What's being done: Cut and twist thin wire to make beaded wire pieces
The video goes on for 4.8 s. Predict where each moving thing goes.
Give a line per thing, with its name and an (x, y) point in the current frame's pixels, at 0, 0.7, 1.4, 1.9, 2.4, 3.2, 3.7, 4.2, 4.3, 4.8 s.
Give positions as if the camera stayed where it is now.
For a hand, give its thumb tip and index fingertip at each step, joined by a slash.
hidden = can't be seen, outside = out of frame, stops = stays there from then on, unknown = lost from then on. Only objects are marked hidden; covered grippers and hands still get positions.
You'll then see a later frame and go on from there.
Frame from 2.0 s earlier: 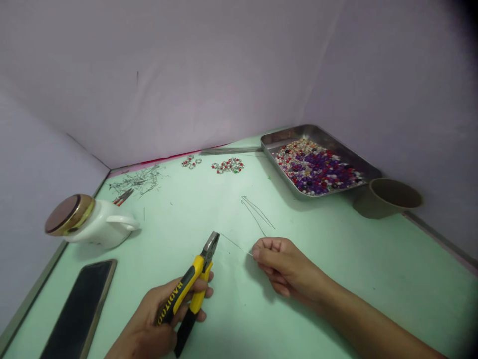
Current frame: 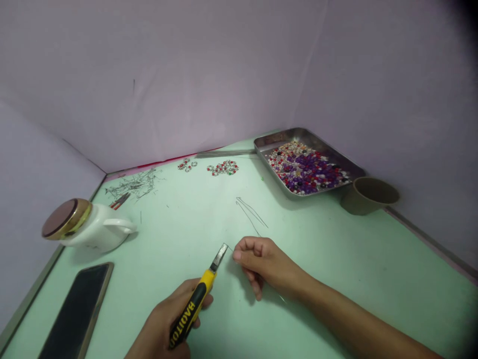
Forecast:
left hand: (186, 336)/(210, 307) (194, 342)/(212, 309) (189, 342)/(210, 311) (205, 312)/(214, 307) (197, 331)/(214, 302) (191, 338)/(212, 305) unknown

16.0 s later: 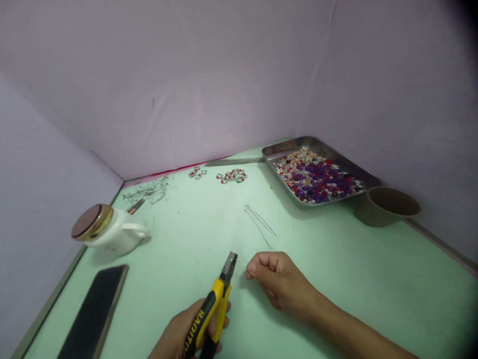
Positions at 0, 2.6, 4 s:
yellow and black pliers: (217, 295) hidden (198, 288)
bunch of thin wires: (259, 223) (251, 219) (239, 241)
right hand: (245, 263)/(249, 279) (268, 224)/(269, 228) (243, 252)/(248, 256)

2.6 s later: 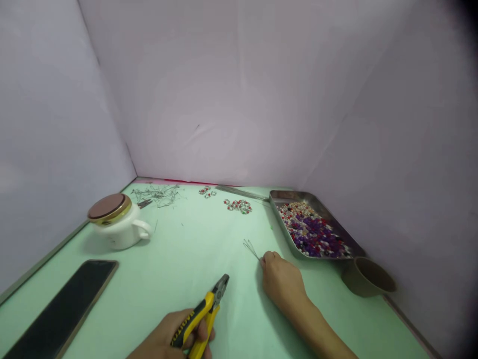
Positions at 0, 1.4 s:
bunch of thin wires: (253, 251) (248, 267)
right hand: (267, 261)/(267, 266) (247, 280)/(249, 286)

